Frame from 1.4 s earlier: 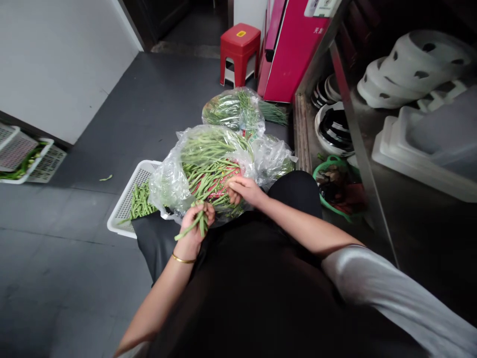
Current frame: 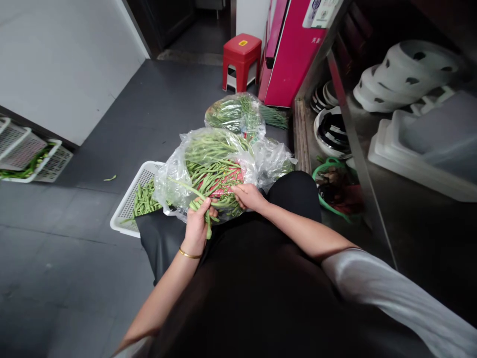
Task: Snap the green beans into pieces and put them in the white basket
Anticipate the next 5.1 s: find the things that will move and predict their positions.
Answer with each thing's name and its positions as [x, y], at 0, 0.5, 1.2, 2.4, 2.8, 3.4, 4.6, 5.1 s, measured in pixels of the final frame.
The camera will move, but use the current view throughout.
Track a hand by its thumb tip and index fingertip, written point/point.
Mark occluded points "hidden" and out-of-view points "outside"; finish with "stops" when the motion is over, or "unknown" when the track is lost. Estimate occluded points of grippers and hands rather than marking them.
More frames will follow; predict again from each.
handful of green bean pieces: [204, 214] [214, 220] [216, 222] [213, 208] [219, 213] hidden [202, 216] [211, 217]
long green bean: [195, 192] [220, 199] [217, 203] hidden hidden hidden hidden hidden
left hand: [213, 200]/[210, 203] [226, 207]/[222, 209] [233, 217]/[226, 217] [220, 197]/[218, 199] [228, 206]/[226, 204] unknown
right hand: [232, 187]/[238, 201] [224, 195]/[226, 195] [228, 209]/[229, 211] [229, 202]/[233, 206] unknown

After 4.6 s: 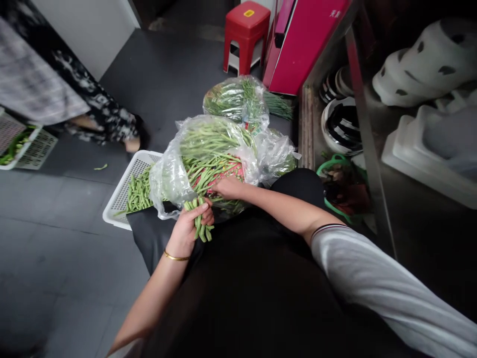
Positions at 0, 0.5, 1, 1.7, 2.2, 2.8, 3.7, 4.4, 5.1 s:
handful of green bean pieces: [200, 219] [208, 218] [202, 215] [206, 212] [209, 213] [209, 211] [206, 220] [220, 215] [139, 186]
left hand: [210, 206]/[211, 206] [218, 205]/[213, 211] [210, 201]/[211, 196] [215, 199]/[211, 200] [218, 201]/[214, 202] [213, 197]/[213, 195] [213, 204]/[215, 207] [233, 213]/[226, 208] [105, 178]/[92, 171]
right hand: [215, 193]/[215, 193] [226, 171]/[225, 171] [228, 168]/[228, 165] [240, 171]/[237, 171] [229, 184]/[228, 185] [223, 210]/[224, 210] [233, 195]/[230, 198] [224, 187]/[224, 195] [223, 179]/[221, 178]

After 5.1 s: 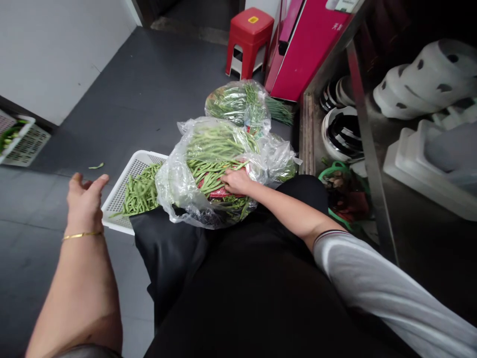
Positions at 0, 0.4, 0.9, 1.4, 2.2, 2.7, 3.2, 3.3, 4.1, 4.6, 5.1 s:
handful of green bean pieces: hidden hidden hidden [221, 192] [228, 207] [237, 224] [196, 205] [193, 207] [224, 216] [222, 218] [215, 210]
long green bean: hidden hidden hidden hidden hidden hidden hidden hidden [229, 199] [238, 201] [235, 208]
left hand: [108, 180]/[93, 173] [231, 191]/[236, 195] [227, 182]/[229, 184] [240, 200]/[241, 198] [224, 192]/[224, 197] [247, 224]/[244, 225] [202, 198]/[200, 196] [197, 196]/[195, 196] [235, 201]/[232, 204] [233, 210]/[234, 218] [217, 191]/[216, 197]
right hand: [227, 184]/[225, 181] [239, 186]/[237, 184] [239, 190]/[240, 194] [246, 169]/[244, 180] [230, 202]/[228, 199] [237, 212]/[246, 218] [200, 183]/[199, 182] [198, 180]/[197, 180] [251, 219]/[249, 222] [241, 184]/[240, 189] [234, 202]/[237, 206]

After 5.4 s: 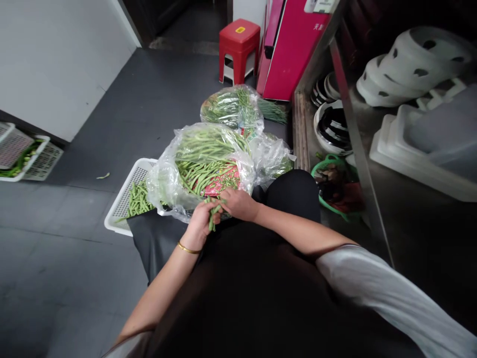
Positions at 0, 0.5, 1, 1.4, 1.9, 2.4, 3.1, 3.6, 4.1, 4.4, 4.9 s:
handful of green bean pieces: [212, 215] [213, 212] [218, 227] [207, 219] [212, 210] [208, 216] [216, 216] [207, 214] [216, 214] [216, 223] [213, 218]
long green bean: hidden hidden hidden hidden [217, 191] [212, 203] hidden hidden hidden hidden hidden
long green bean: hidden hidden hidden hidden hidden hidden hidden [217, 167] [214, 181] [227, 186] [212, 189]
left hand: [220, 200]/[218, 203] [226, 209]/[220, 211] [227, 216]/[223, 219] [220, 215]/[217, 214] [219, 193]/[220, 195] [213, 202]/[213, 206] [224, 210]/[221, 206] [217, 201]/[216, 202] [228, 200]/[226, 197] [229, 213]/[230, 210] [224, 205]/[221, 207]
right hand: [223, 197]/[226, 198] [222, 213]/[228, 212] [218, 181]/[219, 186] [204, 188]/[201, 188] [225, 230]/[227, 230] [214, 213]/[220, 213] [223, 189]/[221, 203] [233, 171]/[235, 174] [233, 227]/[239, 227] [226, 197]/[228, 198] [221, 200]/[221, 198]

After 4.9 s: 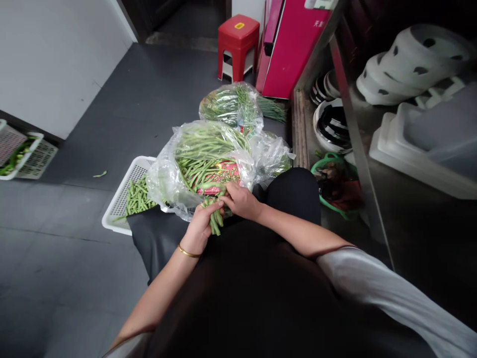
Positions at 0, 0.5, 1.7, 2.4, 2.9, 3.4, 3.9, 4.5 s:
handful of green bean pieces: [215, 216] [213, 213] [212, 219] [199, 214] [210, 190] [217, 205] [206, 194] [199, 210]
long green bean: hidden hidden hidden hidden hidden [221, 181] [204, 167] [201, 189]
left hand: [225, 203]/[222, 205] [222, 205]/[220, 205] [218, 217]/[216, 213] [208, 207]/[207, 201] [216, 176]/[210, 175] [226, 197]/[222, 192] [215, 192]/[208, 186] [206, 202]/[200, 201]
right hand: [222, 199]/[223, 196] [217, 215]/[223, 216] [231, 190]/[239, 203] [231, 194]/[230, 194] [222, 192]/[220, 192] [226, 166]/[220, 169] unknown

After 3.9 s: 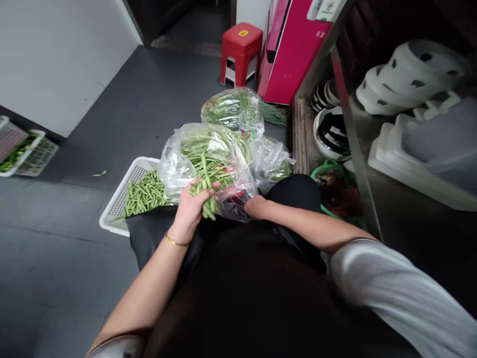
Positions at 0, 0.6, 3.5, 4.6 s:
handful of green bean pieces: [206, 198] [198, 213] [160, 177] [203, 226]
clear plastic bag of green beans: [205, 170] [209, 170] [201, 171] [196, 172]
long green bean: [205, 171] [201, 193] [167, 160] [216, 204]
left hand: [215, 196]/[208, 190] [206, 206]/[199, 204] [168, 170]/[167, 164] [218, 216]/[215, 215]

